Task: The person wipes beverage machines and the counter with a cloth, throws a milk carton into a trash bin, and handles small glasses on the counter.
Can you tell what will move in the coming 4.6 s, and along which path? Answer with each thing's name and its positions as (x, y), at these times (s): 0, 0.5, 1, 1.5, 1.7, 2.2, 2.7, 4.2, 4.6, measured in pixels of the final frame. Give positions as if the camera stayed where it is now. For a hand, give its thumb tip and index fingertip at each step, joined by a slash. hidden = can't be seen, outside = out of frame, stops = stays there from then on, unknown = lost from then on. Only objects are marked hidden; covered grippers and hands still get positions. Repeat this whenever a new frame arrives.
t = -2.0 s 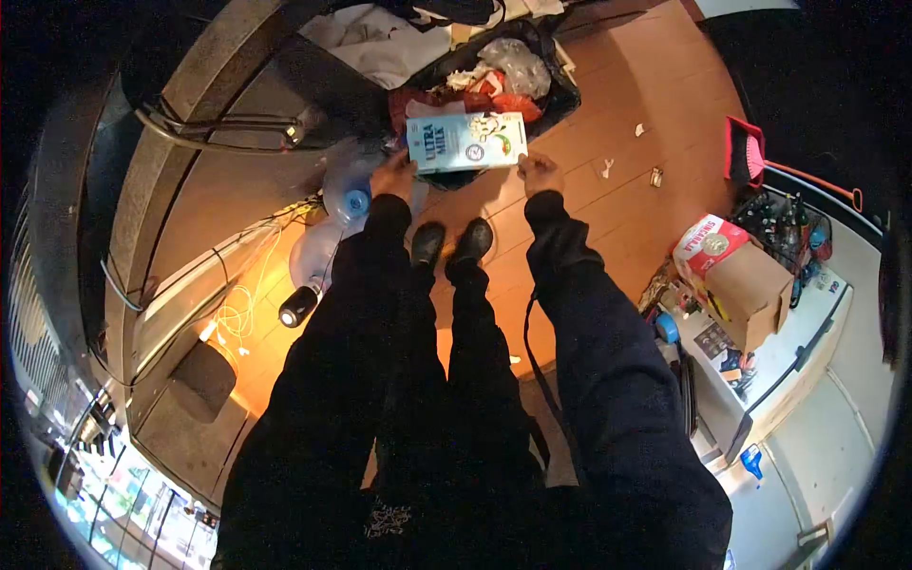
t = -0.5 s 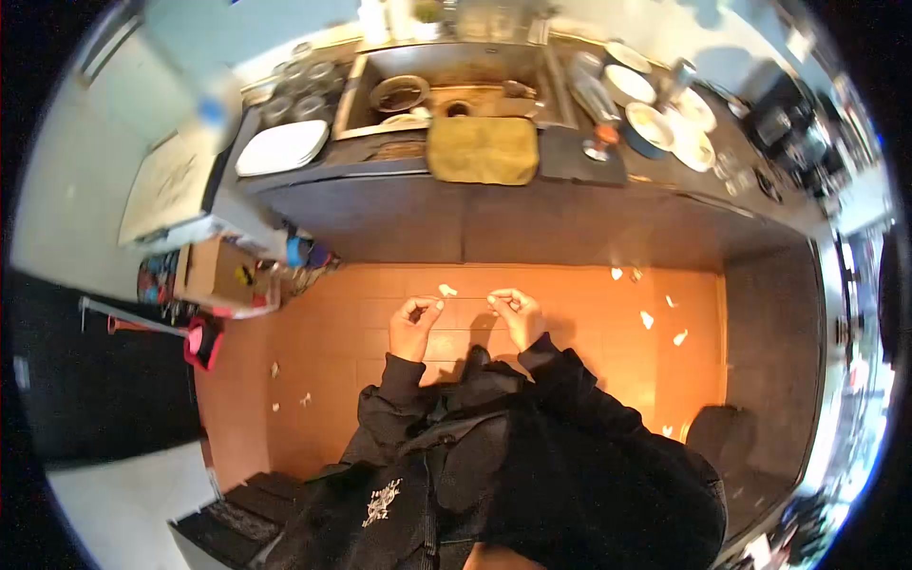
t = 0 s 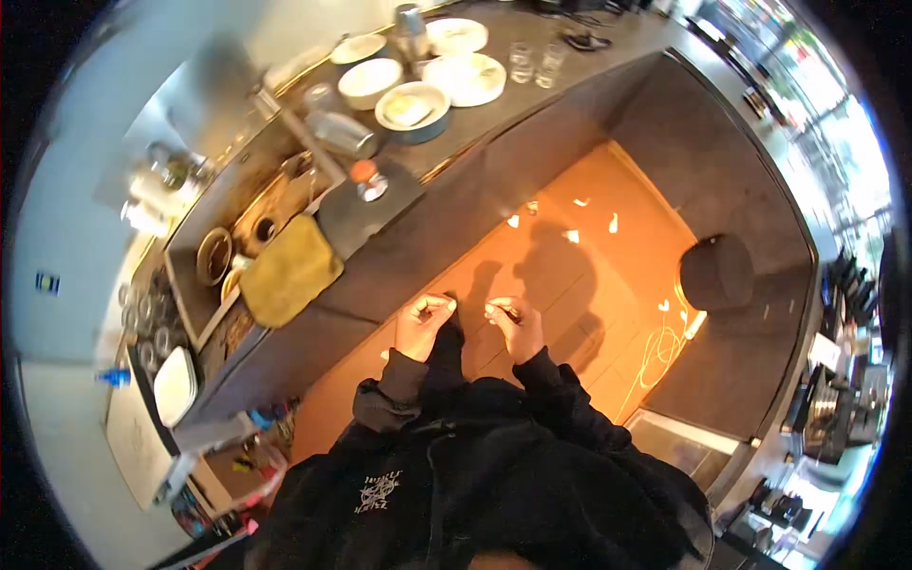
dark gray cloth with blue trim: (586, 40) (586, 40) (586, 40) (586, 40) (586, 40) (586, 40) (582, 37) (518, 28) (483, 24)
left hand: (450, 304)/(448, 306) (523, 173)/(522, 175) (575, 136)/(572, 142) (631, 109)/(629, 113) (628, 94)/(627, 98) (595, 43)/(596, 48) (581, 41)/(575, 43) (573, 63)/(550, 56) (573, 64)/(550, 57)
right hand: (488, 309)/(487, 305) (547, 196)/(546, 196) (593, 154)/(592, 153) (651, 123)/(649, 123) (647, 105)/(646, 106) (608, 55)/(606, 56) (589, 35)/(587, 32) (525, 29)/(516, 21) (484, 30)/(474, 24)

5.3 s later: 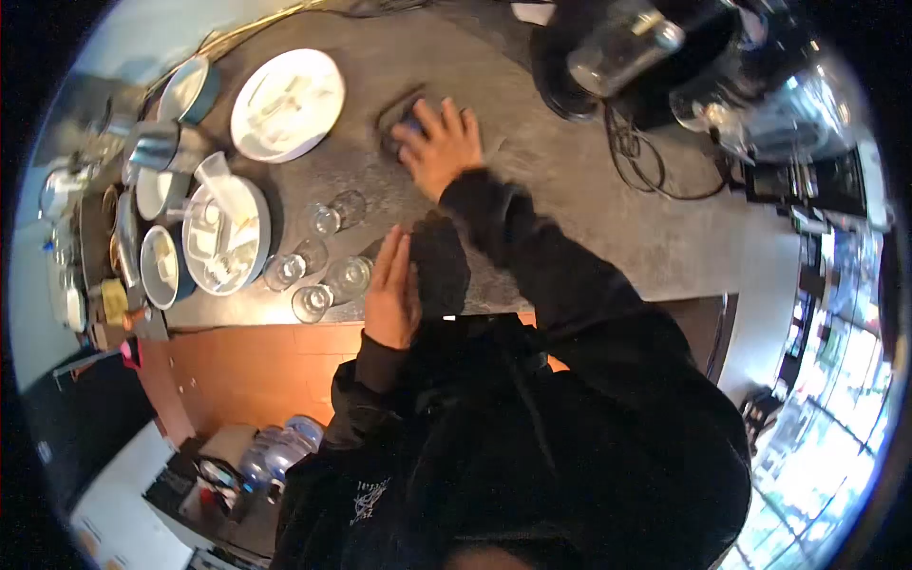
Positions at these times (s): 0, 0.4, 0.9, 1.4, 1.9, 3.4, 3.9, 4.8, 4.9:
dark gray cloth with blue trim: (413, 128) (555, 218) (434, 277) (413, 158) (406, 151) stops
small clear glass: (351, 276) (351, 276) (351, 276) (351, 276) (351, 276) (288, 315) (298, 314) (313, 302) (325, 298)
small clear glass: (312, 302) (312, 302) (312, 302) (312, 302) (312, 302) (297, 315) (308, 313) (321, 300) (333, 296)
left hand: (412, 270)/(408, 237) (398, 275)/(404, 257) (365, 284)/(365, 264) (331, 305)/(325, 286) (313, 317)/(289, 297) (302, 337)/(264, 317) (310, 333)/(277, 313) (326, 320)/(305, 294) (333, 316)/(314, 288)
right hand: (406, 154)/(402, 132) (545, 237)/(552, 215) (427, 308)/(419, 282) (380, 163)/(382, 137) (347, 266)/(352, 221) (320, 324)/(294, 285) (327, 322)/(305, 285) (335, 315)/(329, 279) (345, 310)/(341, 274)

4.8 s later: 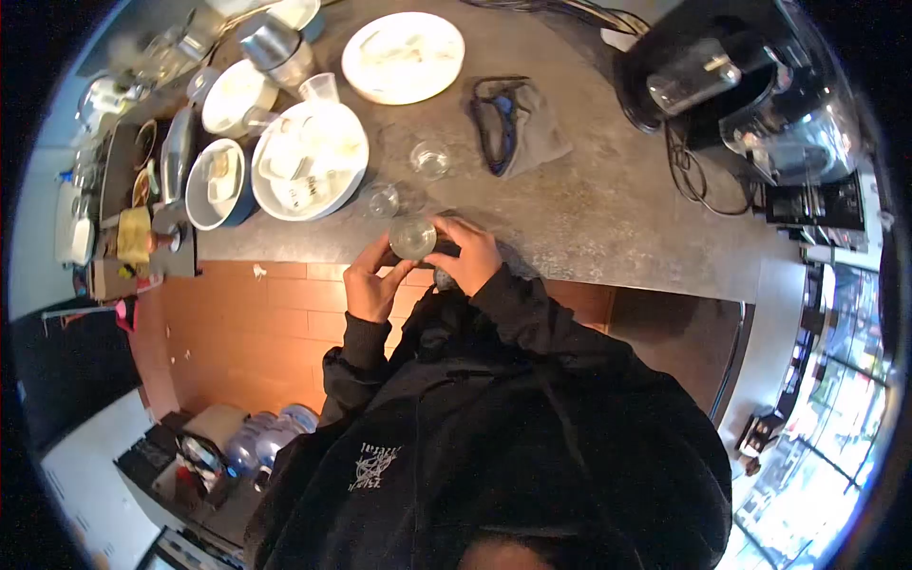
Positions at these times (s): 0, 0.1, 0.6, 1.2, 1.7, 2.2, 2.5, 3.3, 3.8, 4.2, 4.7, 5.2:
small clear glass: (412, 237) (429, 234) (591, 219) (725, 225) (748, 203) stops
small clear glass: (413, 241) (429, 238) (584, 223) (719, 227) (742, 204) (737, 197) stops
small clear glass: (380, 201) (380, 201) (380, 201) (380, 201) (380, 201) (380, 201) (380, 201) (380, 201) (380, 201) (380, 201) (374, 202) (429, 149)
left hand: (415, 263)/(398, 231) (426, 258)/(411, 226) (566, 235)/(564, 201) (708, 232)/(711, 207) (736, 209)/(737, 188) (731, 203)/(732, 185) (735, 206)/(732, 184) (651, 195)/(646, 176) (428, 230)/(420, 217) (376, 230)/(348, 206) (380, 224)/(353, 201) (426, 174)/(400, 140)
right hand: (429, 256)/(433, 217) (442, 253)/(449, 214) (579, 241)/(602, 214) (711, 240)/(725, 228) (737, 215)/(748, 207) (732, 208)/(742, 202) (732, 209)/(742, 201) (672, 201)/(672, 189) (473, 216)/(474, 205) (389, 229)/(397, 182) (382, 223)/(389, 184) (436, 171)/(449, 129)

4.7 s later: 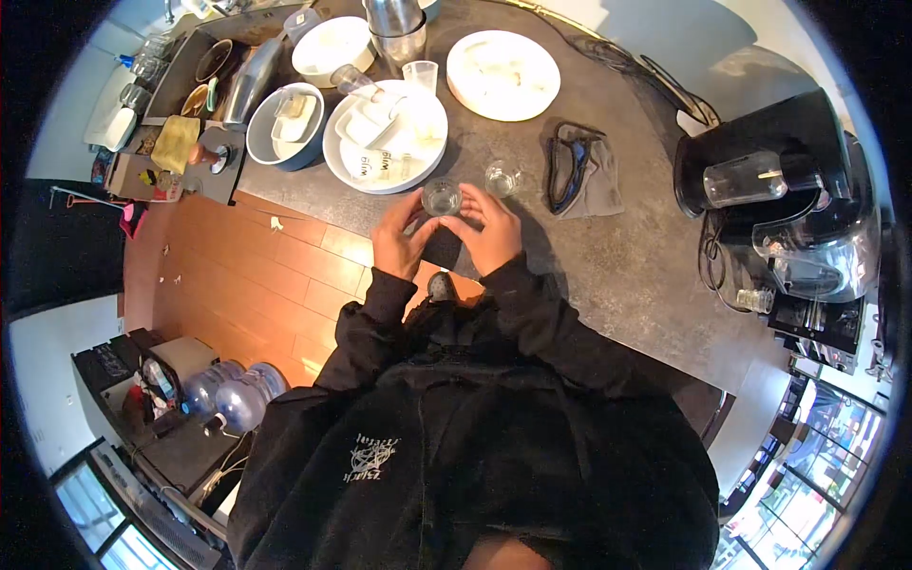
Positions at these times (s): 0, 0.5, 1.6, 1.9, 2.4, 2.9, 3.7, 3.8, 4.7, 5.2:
small clear glass: (440, 198) (511, 169) (509, 177) stops
small glass with black lettering: (379, 165) (379, 165) (379, 165) (379, 165) (375, 164) (385, 141) (517, 166) (517, 168) (467, 208) (467, 216)
left hand: (438, 220)/(422, 190) (500, 190)/(490, 152) (491, 198)/(473, 172) (385, 188)/(371, 177) (350, 176)/(344, 163) (367, 159)/(366, 142) (488, 168)/(496, 152) (488, 172)/(495, 154) (442, 210)/(449, 193) (443, 217)/(450, 201)
right hand: (444, 220)/(462, 187) (512, 191)/(536, 159) (515, 188)/(533, 160) (427, 188)/(438, 155) (374, 178)/(380, 149) (379, 162)/(401, 134) (503, 188)/(537, 165) (499, 188)/(534, 168) (457, 229)/(488, 200) (458, 235)/(487, 209)

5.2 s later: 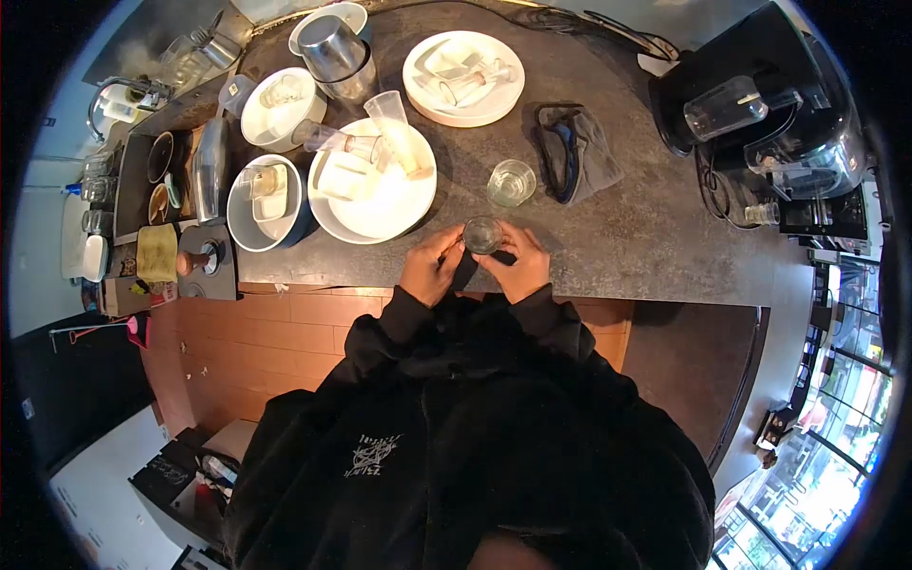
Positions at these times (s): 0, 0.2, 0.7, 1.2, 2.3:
small clear glass: (512, 182) (512, 182) (512, 183) (523, 181) (755, 243)
small clear glass: (507, 188) (507, 188) (507, 189) (518, 188) (743, 242)
left hand: (460, 245)/(461, 226) (459, 245)/(460, 227) (482, 192)/(469, 159) (509, 204)/(498, 177) (741, 252)/(740, 225)
right hand: (479, 256)/(498, 221) (481, 256)/(498, 220) (519, 210)/(539, 183) (511, 205)/(535, 179) (736, 254)/(750, 244)

